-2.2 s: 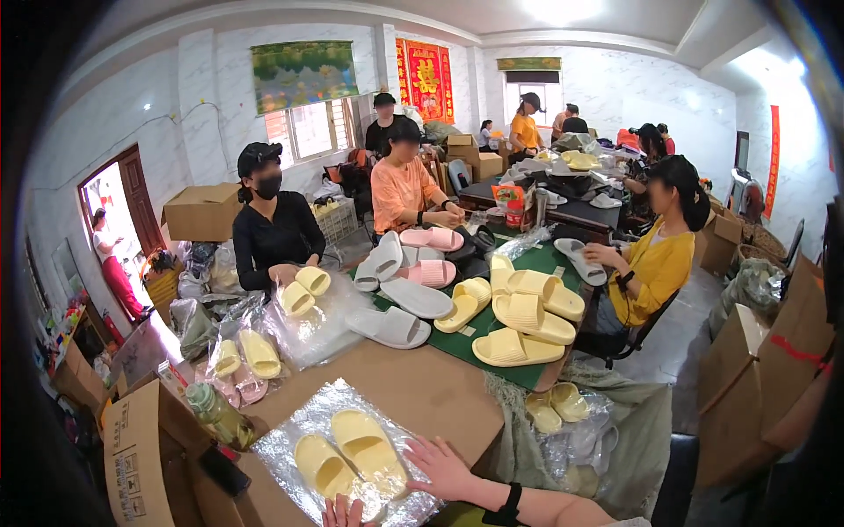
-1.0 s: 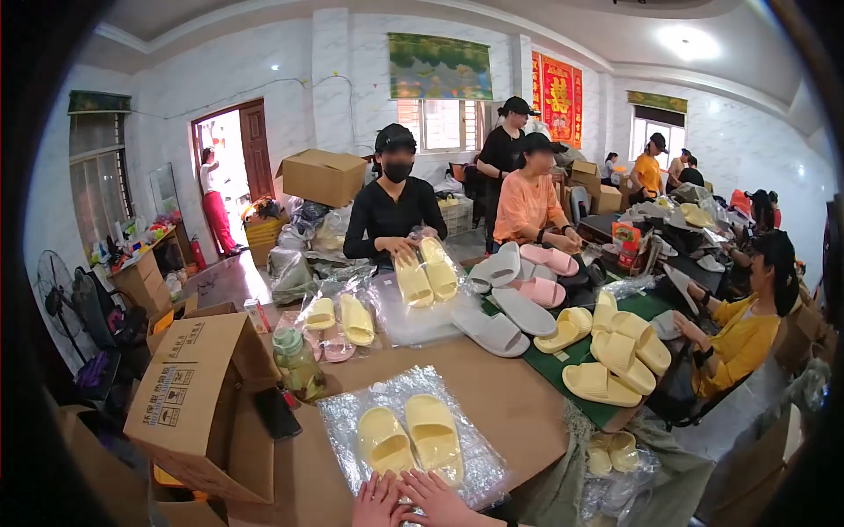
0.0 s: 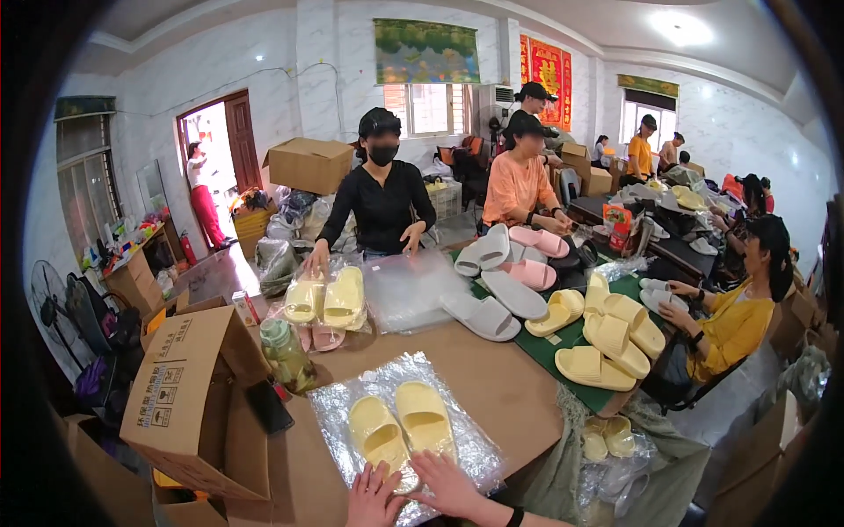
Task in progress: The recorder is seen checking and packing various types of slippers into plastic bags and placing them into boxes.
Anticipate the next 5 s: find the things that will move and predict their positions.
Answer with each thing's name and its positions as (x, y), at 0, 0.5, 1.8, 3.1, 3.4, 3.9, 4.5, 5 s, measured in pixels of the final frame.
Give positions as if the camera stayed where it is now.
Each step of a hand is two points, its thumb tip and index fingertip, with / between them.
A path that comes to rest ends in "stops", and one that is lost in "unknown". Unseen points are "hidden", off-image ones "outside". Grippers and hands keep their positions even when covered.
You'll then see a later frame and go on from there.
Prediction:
bagged pair of yellow slippers: (402, 432) (398, 432) (551, 434) (604, 442) stops
pair of yellow slippers: (615, 343) (615, 343) (615, 343) (615, 343) (615, 343) (602, 337) (469, 388) (467, 388)
left hand: (404, 500)/(398, 475) (403, 501)/(394, 475) (404, 508)/(369, 466) (403, 507)/(374, 469) stops
right hand: (411, 497)/(412, 462) (411, 459)/(425, 430) (558, 448)/(565, 446) (588, 441)/(605, 433) (619, 414)/(626, 411) (575, 353)/(582, 350) (463, 427)/(465, 418) (467, 394)/(476, 368)

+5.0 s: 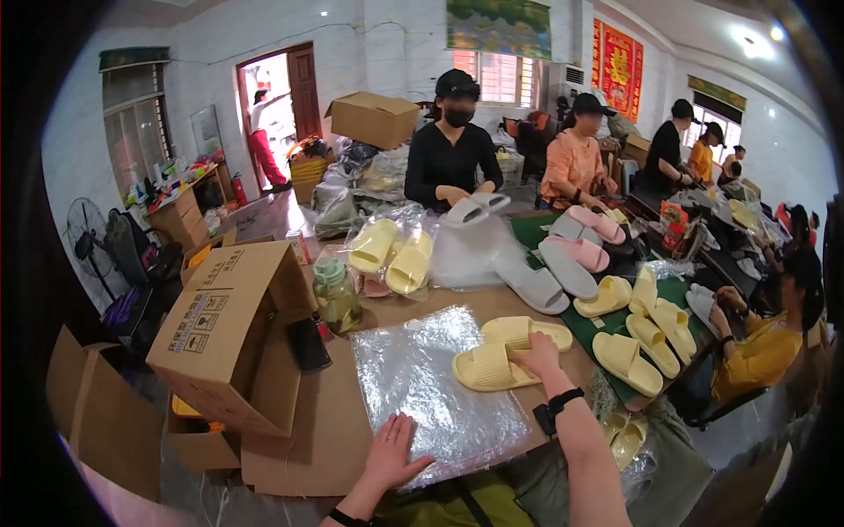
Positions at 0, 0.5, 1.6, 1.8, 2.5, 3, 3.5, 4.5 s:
pair of yellow slippers: (512, 353) (529, 359) (541, 355) (506, 361) (490, 416) (508, 410) stops
left hand: (433, 458)/(406, 419) (434, 456)/(410, 417) (425, 460)/(408, 423) (426, 461)/(405, 424) (429, 462)/(408, 425) (429, 460)/(409, 424) (424, 465)/(415, 432) (423, 463)/(418, 441)
right hand: (509, 360)/(523, 336) (530, 348)/(543, 354) (540, 345)/(549, 350) (510, 362)/(521, 363) (482, 412)/(496, 414) (503, 407)/(517, 407) stops

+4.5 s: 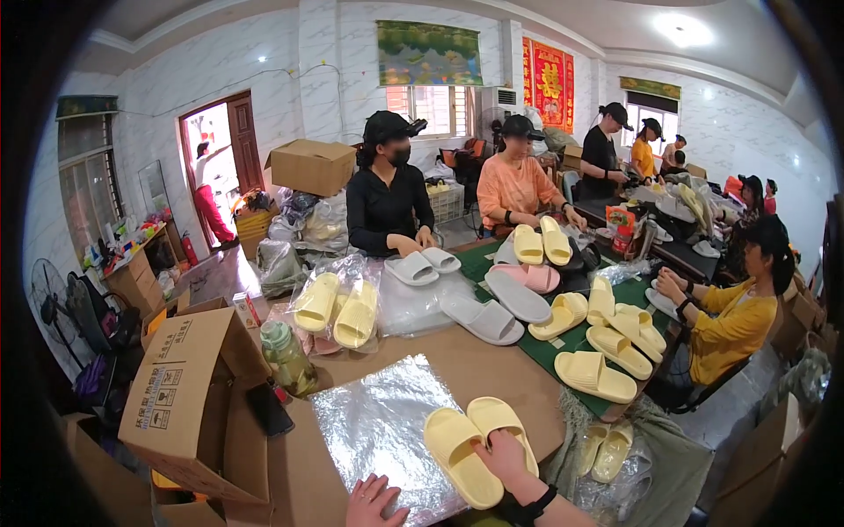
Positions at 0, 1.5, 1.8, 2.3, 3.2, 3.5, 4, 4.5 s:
pair of yellow slippers: (480, 448) (487, 506) outside (451, 500) (394, 444) stops
clear plastic bag: (392, 435) (393, 439) (396, 437) (391, 444) (402, 449) (404, 450) stops
left hand: (405, 512)/(395, 492) (402, 503)/(398, 495) (399, 482)/(402, 474) (424, 503)/(428, 483) (390, 523)/(378, 493) outside/(382, 517) outside (359, 494)/(364, 500)
right hand: (473, 446)/(489, 443) (505, 506)/(496, 484) outside/(479, 514) (455, 497)/(471, 493) (442, 507)/(436, 488) (512, 455)/(503, 447) (498, 459)/(499, 459) (485, 433)/(495, 439)

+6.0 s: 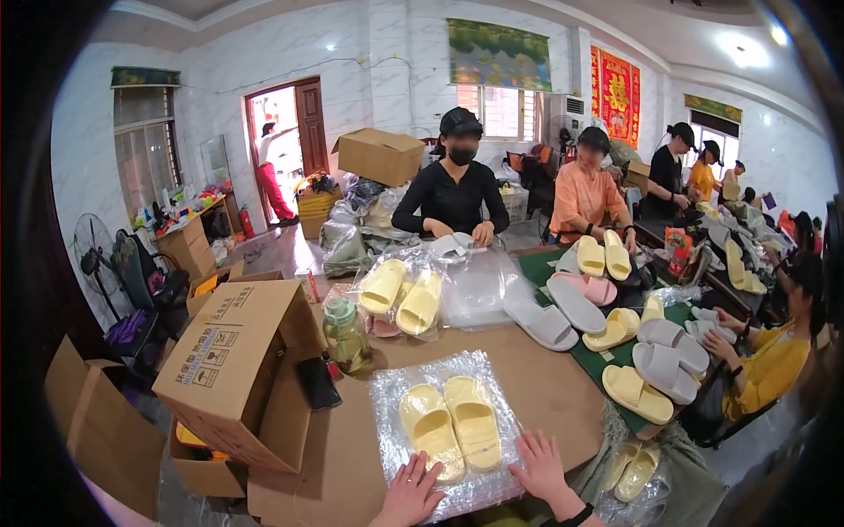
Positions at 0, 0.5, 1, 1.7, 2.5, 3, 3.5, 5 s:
left hand: (442, 493)/(438, 465) (447, 492)/(440, 464) (446, 494)/(439, 465) (446, 494)/(440, 465) (445, 494)/(439, 465) (447, 494)/(441, 466) (446, 494)/(440, 465) (432, 492)/(416, 461)
right hand: (507, 469)/(524, 438) (436, 490)/(444, 454) (471, 469)/(486, 435) (475, 466)/(490, 436) (476, 463)/(489, 435) (451, 479)/(460, 447) (457, 467)/(470, 437) (435, 423)/(455, 422)

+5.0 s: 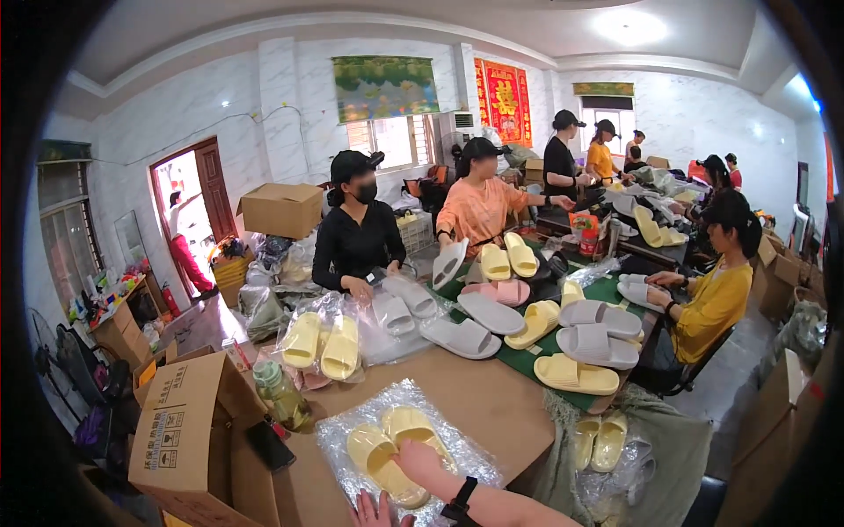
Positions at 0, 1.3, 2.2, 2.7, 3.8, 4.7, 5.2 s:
pair of yellow slippers: (401, 455) (642, 425) (604, 441) stops
clear plastic bag: (402, 453) (642, 428) (604, 444) stops
pair of gray slippers: (599, 333) (599, 333) (599, 333) (599, 333) (483, 435) (479, 437) (484, 424)
right hand: (388, 456)/(407, 450) (648, 431)/(649, 436) (543, 497)/(543, 491) (607, 375)/(618, 360) (462, 472)/(469, 459) (475, 446)/(476, 431) (498, 432)/(499, 423)

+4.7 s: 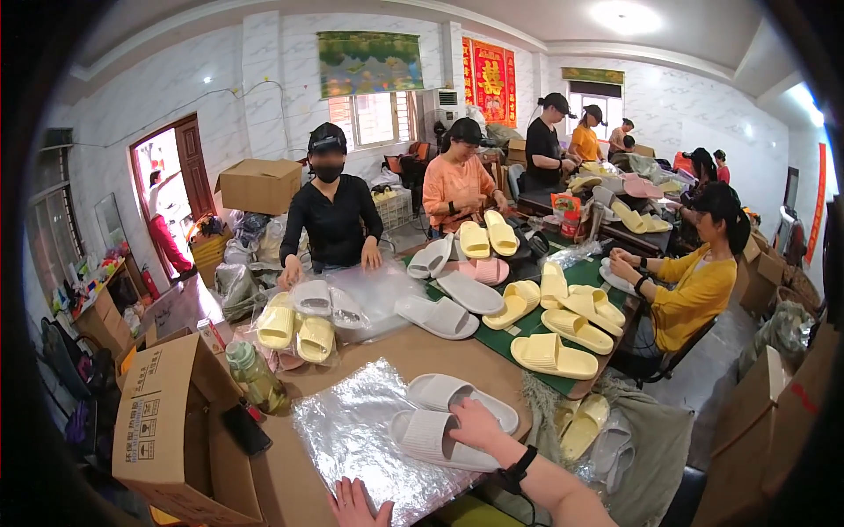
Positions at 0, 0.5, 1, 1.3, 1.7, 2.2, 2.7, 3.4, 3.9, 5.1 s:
pair of gray slippers: (456, 422) (462, 408) (398, 480) (450, 445) (468, 435) (467, 436) (473, 431) (447, 516) (465, 497) (374, 450)
right hand: (452, 430)/(453, 414) (475, 416)/(476, 407) (404, 485)/(405, 473) (446, 447)/(458, 444) (466, 431)/(479, 429) (464, 431)/(479, 429) (485, 429)/(494, 431) (478, 518)/(461, 504) (477, 497)/(480, 488) (453, 498)/(439, 491)

